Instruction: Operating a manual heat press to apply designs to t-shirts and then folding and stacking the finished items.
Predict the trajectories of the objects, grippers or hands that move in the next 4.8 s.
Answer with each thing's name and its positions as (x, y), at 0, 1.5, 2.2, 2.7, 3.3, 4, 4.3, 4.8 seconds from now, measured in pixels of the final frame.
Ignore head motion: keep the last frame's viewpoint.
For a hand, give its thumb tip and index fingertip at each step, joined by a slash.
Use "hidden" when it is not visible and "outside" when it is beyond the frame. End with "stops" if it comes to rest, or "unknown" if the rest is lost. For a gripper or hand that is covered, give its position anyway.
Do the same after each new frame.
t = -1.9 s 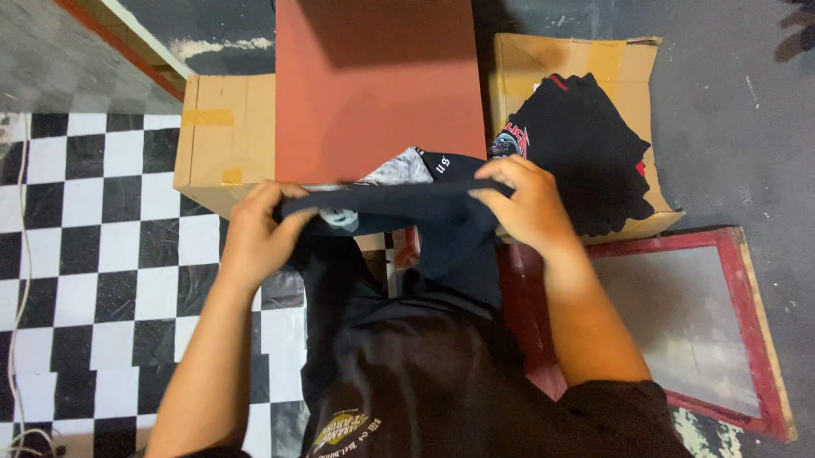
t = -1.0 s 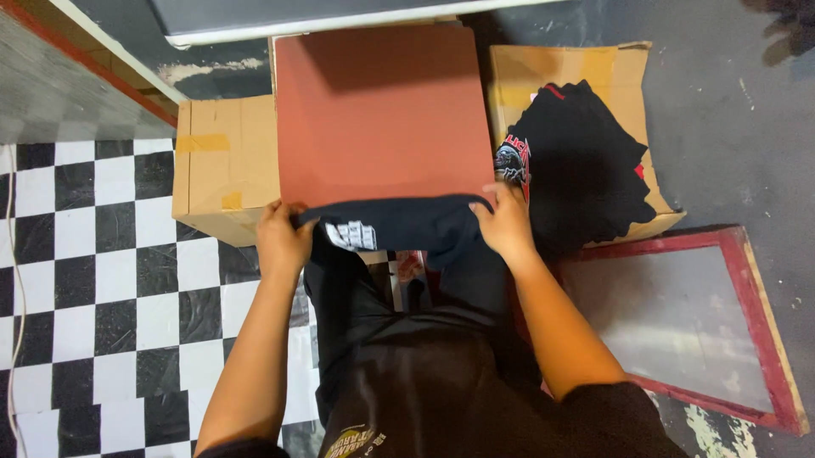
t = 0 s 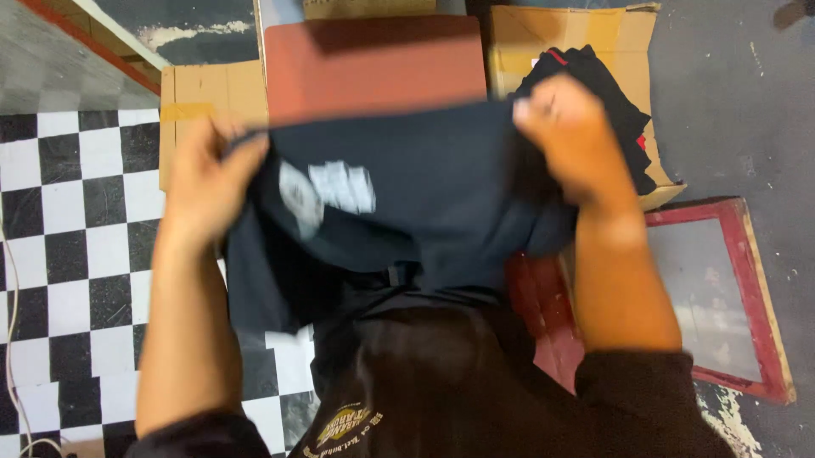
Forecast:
black t-shirt with white face and text print: (395, 197) (421, 206) (431, 188) (399, 178) (403, 185) (408, 169) (403, 191) (377, 130)
left hand: (259, 148)/(254, 135) (400, 233)/(363, 171) (348, 246)/(336, 163) (291, 142)/(292, 137) (301, 193)/(289, 164) (265, 142)/(291, 153) (317, 191)/(324, 193) (335, 190)/(338, 219)
right hand: (526, 116)/(536, 118) (411, 215)/(394, 185) (515, 97)/(512, 75) (441, 144)/(460, 98) (454, 125)/(458, 113) (518, 159)/(501, 124) (487, 159)/(474, 135) (450, 180)/(466, 149)

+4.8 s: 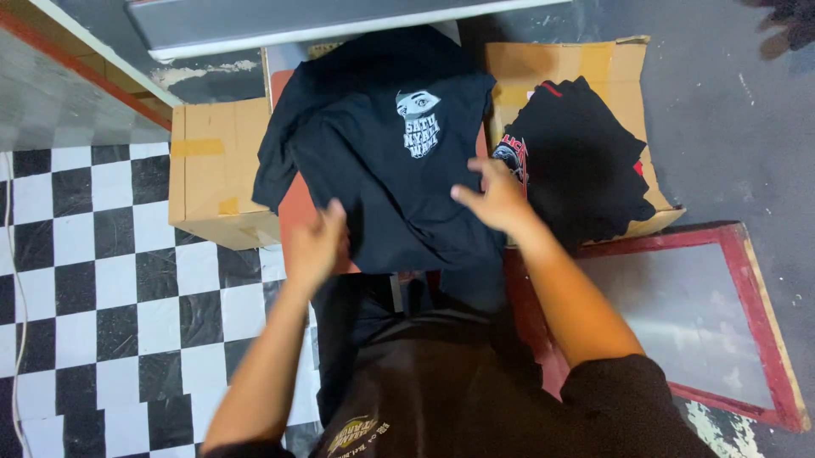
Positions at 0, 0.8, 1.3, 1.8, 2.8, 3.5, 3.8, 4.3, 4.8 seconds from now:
black t-shirt with white face and text print: (382, 146) (391, 155) (394, 163) (389, 179) (388, 169) (389, 169) (394, 187) stops
left hand: (341, 204)/(343, 232) (342, 236)/(343, 247) (236, 199)/(256, 209) (290, 266)/(270, 258) (273, 174)/(270, 173) (299, 229)/(276, 223) (285, 236)/(277, 244) (292, 242)/(261, 236) (291, 240)/(277, 247)
right hand: (452, 196)/(469, 166) (490, 185)/(494, 183) (556, 165)/(550, 146) (488, 235)/(490, 225) (486, 224)/(493, 222) (495, 207)/(497, 204) (505, 238)/(509, 238) (515, 165)/(523, 168) (526, 188)/(543, 176)

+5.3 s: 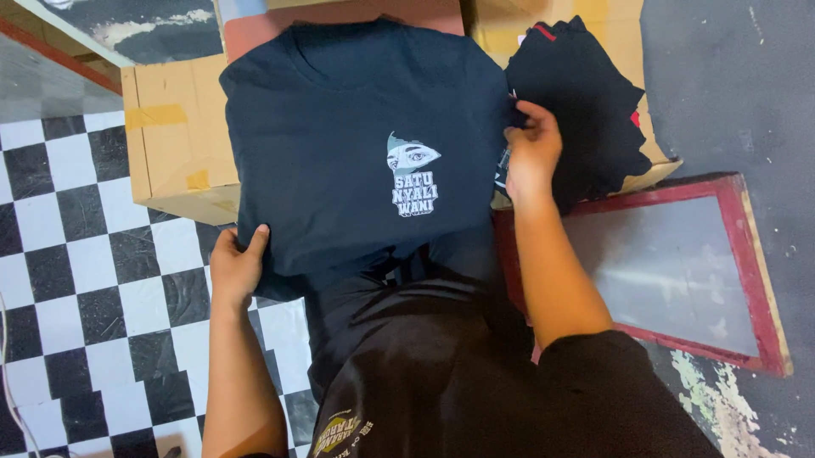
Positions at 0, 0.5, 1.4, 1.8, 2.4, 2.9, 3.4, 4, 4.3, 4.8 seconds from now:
black t-shirt with white face and text print: (369, 159) (368, 161) (368, 167) (364, 170) (362, 186) (347, 172) (359, 139) (356, 138) (358, 143) (358, 146)
left hand: (266, 229)/(258, 239) (271, 229)/(260, 240) (267, 228)/(257, 240) (261, 228)/(252, 235) (241, 210)/(233, 219) (174, 140)/(157, 138) (253, 152)/(215, 147) (250, 215)/(244, 227) (255, 219)/(248, 235) (245, 220)/(241, 235)
right hand: (505, 132)/(520, 105) (523, 122)/(522, 125) (554, 137)/(580, 131) (461, 193)/(483, 183) (478, 188)/(486, 177) (511, 86)/(514, 33) (465, 132)/(489, 112) (481, 160)/(488, 160) (487, 174)/(489, 170) (487, 177)/(497, 171)

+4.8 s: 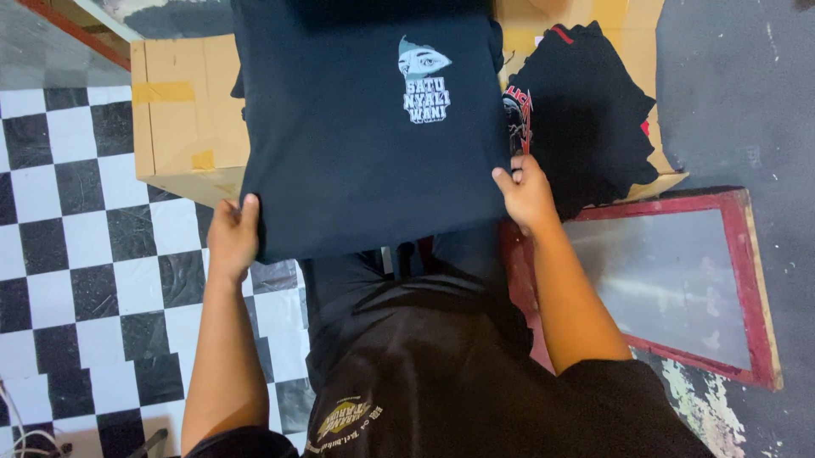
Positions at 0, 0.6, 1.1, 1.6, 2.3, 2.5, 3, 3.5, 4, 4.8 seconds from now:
black t-shirt with white face and text print: (373, 130) (373, 131) (368, 120) (377, 105) (364, 69) (366, 61) (366, 55) (371, 52) (377, 58) outside
left hand: (254, 198)/(249, 213) (254, 209)/(254, 225) (331, 168)/(301, 135) (320, 237)/(279, 195) (299, 165)/(258, 129) (300, 165)/(257, 129) (300, 160)/(263, 128) (300, 152)/(264, 120) (302, 139)/(264, 105) (404, 62)/(394, 43)
right hand: (499, 169)/(509, 164) (493, 192)/(508, 181) (427, 164)/(446, 125) (466, 221)/(484, 180) (457, 148)/(476, 111) (458, 150)/(476, 110) (458, 141)/(477, 104) (459, 134)/(476, 100) (464, 116)/(484, 78) (464, 7)/outside

